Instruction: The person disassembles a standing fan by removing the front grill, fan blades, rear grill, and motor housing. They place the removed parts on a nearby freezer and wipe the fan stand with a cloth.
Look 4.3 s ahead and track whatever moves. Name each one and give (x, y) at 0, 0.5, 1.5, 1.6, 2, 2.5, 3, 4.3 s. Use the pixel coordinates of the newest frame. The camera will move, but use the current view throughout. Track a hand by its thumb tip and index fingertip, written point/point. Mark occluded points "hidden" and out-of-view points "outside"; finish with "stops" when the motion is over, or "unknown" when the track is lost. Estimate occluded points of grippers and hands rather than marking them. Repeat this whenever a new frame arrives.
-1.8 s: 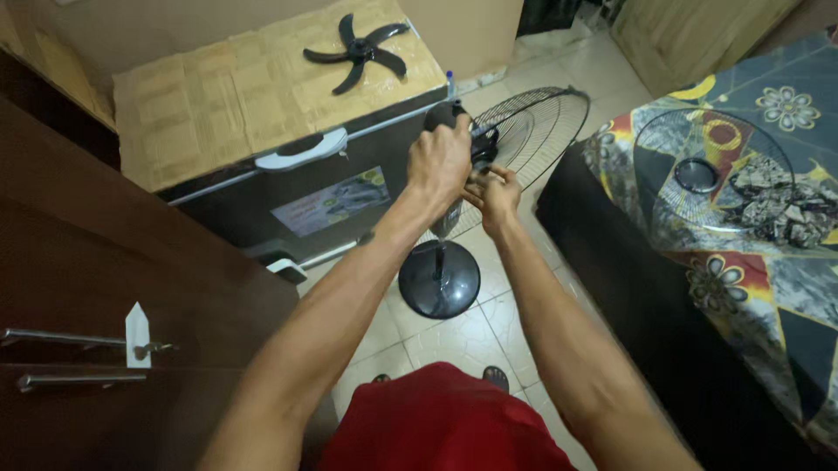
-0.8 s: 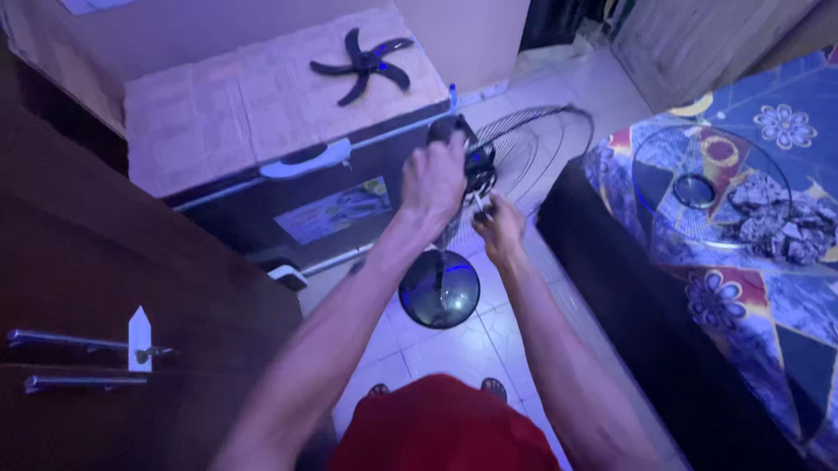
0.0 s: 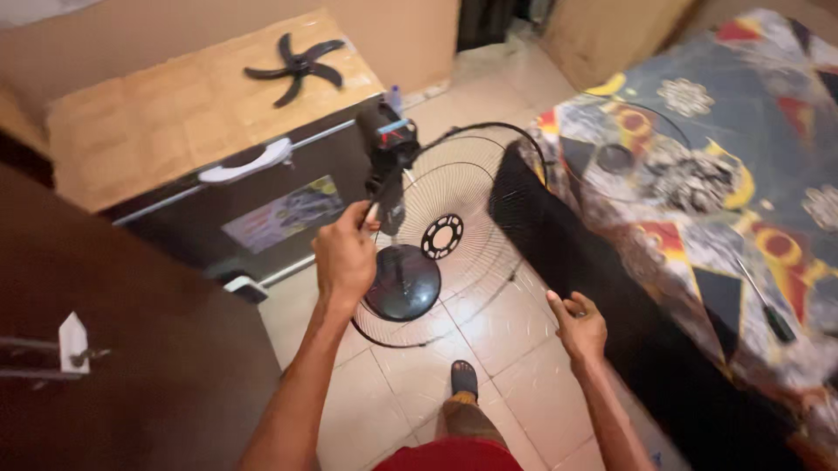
black wire rear fan grill: (443, 235) (504, 195) (535, 186) (528, 183) (461, 197) (398, 186) (397, 164) (395, 146)
black plastic lock nut: (522, 271) (595, 301) hidden hidden hidden hidden hidden hidden
left hand: (366, 219)/(369, 205) (393, 216)/(400, 213) (400, 193)/(413, 191) (405, 202)/(408, 193) (361, 214)/(362, 210) (309, 222)/(313, 222) (309, 190)/(315, 189) (318, 192)/(322, 191)
right hand: (547, 294)/(569, 294) (595, 273)/(587, 262) (658, 182)/(643, 176) (644, 176)/(633, 172) (554, 168)/(556, 162) (477, 160)/(483, 155) (474, 140)/(480, 134) (458, 102)/(463, 99)

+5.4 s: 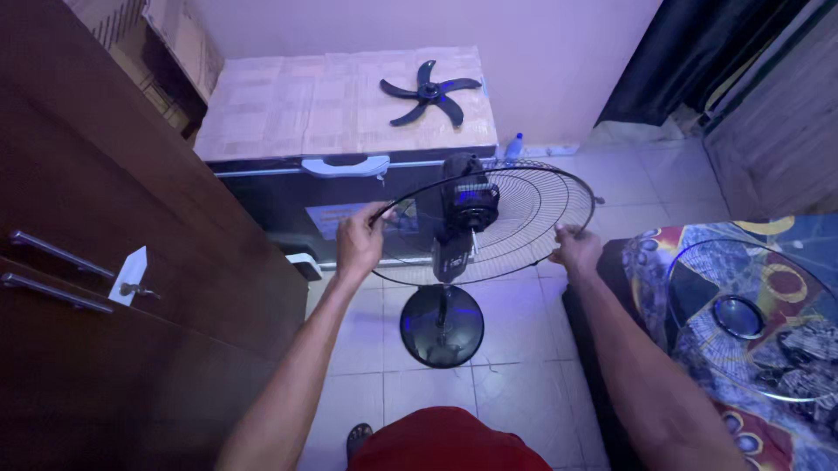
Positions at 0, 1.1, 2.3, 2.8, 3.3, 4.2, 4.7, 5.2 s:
black wire rear fan grill: (479, 222) (508, 219) (510, 210) (513, 260) (563, 408) outside (741, 213) (527, 137)
black plastic lock nut: hidden hidden (494, 215) (505, 262) (597, 284) outside (723, 282) (527, 227)
left hand: (386, 213)/(390, 204) (472, 161)/(484, 154) (500, 145)/(504, 143) (503, 202)/(511, 197) (542, 351)/(549, 335) (642, 276)/(636, 270) (585, 257)/(574, 248) (433, 222)/(426, 215)
right hand: (558, 227)/(558, 232) (500, 251)/(508, 262) (482, 210)/(486, 222) (482, 248)/(489, 255) (516, 339)/(523, 332) (737, 349)/(776, 316) (725, 274)/(782, 237) (575, 217)/(561, 204)

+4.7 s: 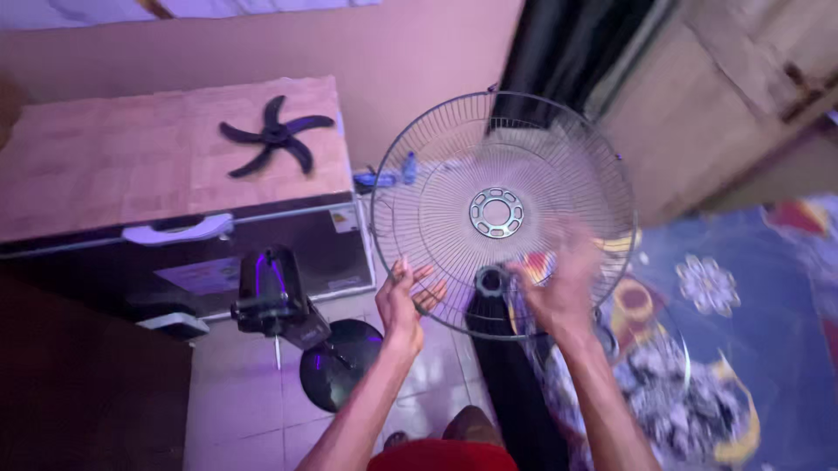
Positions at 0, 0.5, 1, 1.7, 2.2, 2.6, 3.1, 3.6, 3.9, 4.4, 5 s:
black wire rear fan grill: (496, 212) (255, 133) (18, 94) outside outside outside outside stops
black fan stand with motor: (304, 327) (304, 327) (304, 327) (304, 327) (304, 327) (304, 327) (304, 327) (304, 327) (119, 343) (134, 320) (220, 319)
black plastic lock nut: (491, 280) (287, 234) (87, 184) outside outside outside outside stops
left hand: (404, 266)/(405, 258) (249, 249)/(253, 241) (125, 253)/(127, 253) (27, 271)/(16, 279) (28, 288)/(17, 294) (58, 280)/(70, 299) outside outside/(34, 358) (29, 314)/(93, 310) (29, 287)/(77, 269) (145, 266)/(182, 265)
right hand: (510, 270)/(545, 230) (402, 227)/(397, 215) (246, 202)/(244, 196) (92, 202)/(94, 204) (85, 220)/(85, 218) (100, 217)/(114, 203) (13, 301)/(8, 276) outside (30, 346)/(57, 276) (73, 301)/(98, 258) (145, 347)/(191, 286)

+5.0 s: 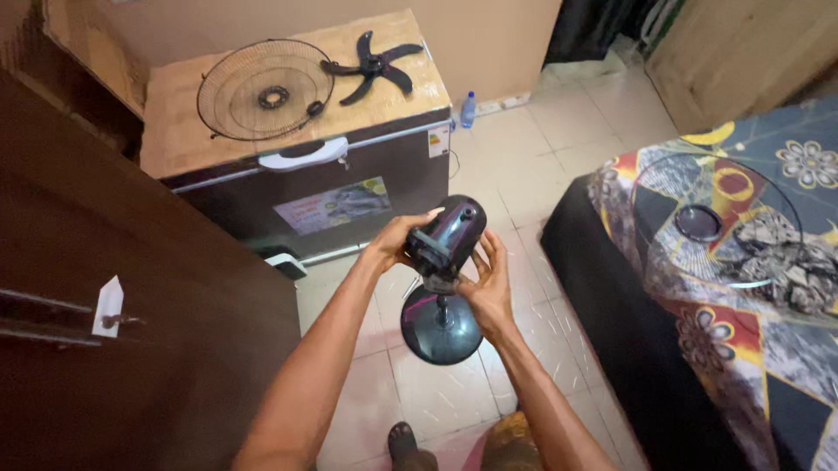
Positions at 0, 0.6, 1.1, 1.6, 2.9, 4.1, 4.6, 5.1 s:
black fan stand with motor: (441, 272) (437, 256) (440, 264) (437, 265) (431, 285) (438, 263) (439, 257) (441, 252)
left hand: (430, 214)/(441, 216) (403, 201)/(419, 211) (405, 206)/(422, 222) (399, 226)/(411, 221) (404, 223)/(433, 237) (460, 267)/(438, 242) (449, 256)/(450, 225) (454, 269)/(450, 222)
right hand: (455, 286)/(487, 230) (431, 194)/(449, 168) (443, 196)/(453, 175) (436, 212)/(453, 182) (442, 201)/(448, 202) (459, 199)/(471, 193) (461, 212)/(478, 187) (468, 209)/(492, 184)

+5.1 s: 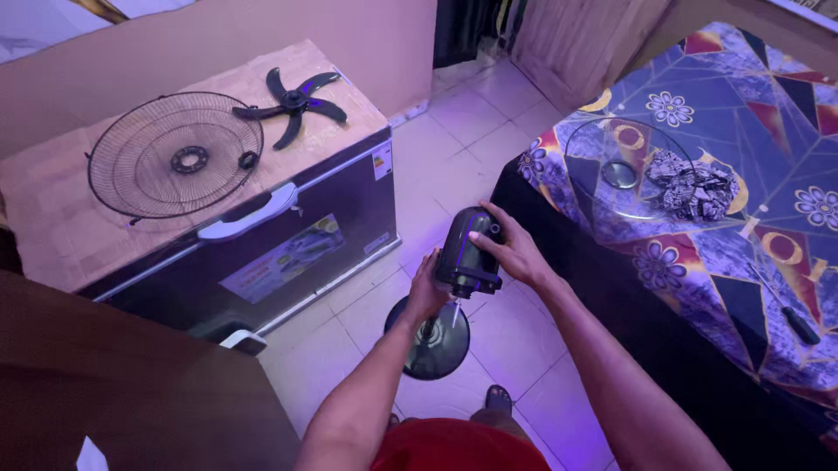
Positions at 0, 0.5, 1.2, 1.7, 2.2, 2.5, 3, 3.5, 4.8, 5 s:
black fan stand with motor: (452, 288) (463, 280) (469, 271) (476, 277) (487, 292) (462, 273) (479, 285) (490, 297) (493, 344) (494, 347)
left hand: (455, 293)/(436, 248) (463, 294)/(455, 250) (490, 290)/(453, 253) (486, 284)/(457, 263) (501, 300)/(479, 272) (487, 273)/(460, 245) (498, 277)/(447, 233) (526, 288)/(460, 241) (534, 342)/(465, 290) (527, 343)/(461, 290)
right hand: (472, 238)/(482, 204) (475, 210)/(477, 189) (472, 192)/(468, 189) (498, 203)/(495, 185) (506, 313)/(508, 281) (474, 309)/(483, 260) (479, 304)/(480, 257) (479, 319)/(487, 265) (489, 364)/(485, 306) (491, 369)/(489, 311)

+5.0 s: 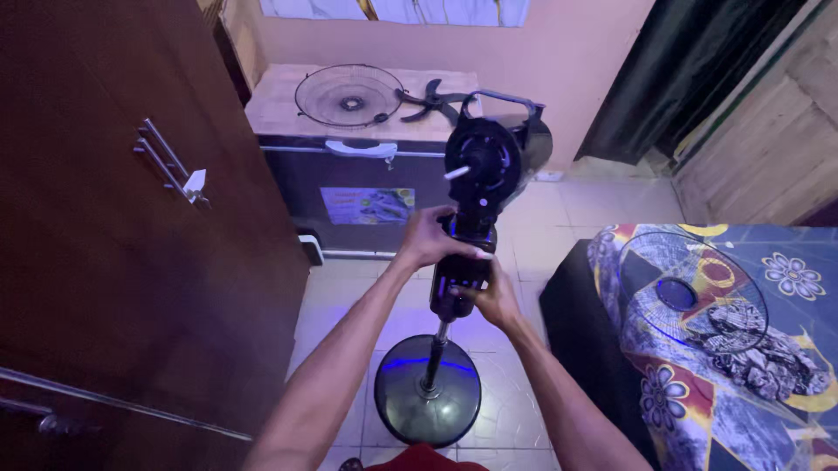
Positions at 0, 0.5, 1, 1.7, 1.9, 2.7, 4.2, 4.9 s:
black fan stand with motor: (461, 268) (453, 268) (463, 264) (489, 230) (492, 237) (513, 242) (502, 265) (506, 274)
left hand: (479, 256)/(455, 213) (457, 260)/(454, 225) (491, 248)/(440, 209) (504, 210)/(489, 169) (502, 224)/(510, 172) (522, 228)/(524, 180) (531, 247)/(509, 209) (532, 258)/(521, 226)
right hand: (454, 292)/(473, 254) (453, 292)/(468, 257) (460, 284)/(478, 256) (469, 267)/(501, 227) (473, 266)/(519, 211) (495, 266)/(518, 218) (502, 287)/(516, 254) (505, 296)/(518, 267)

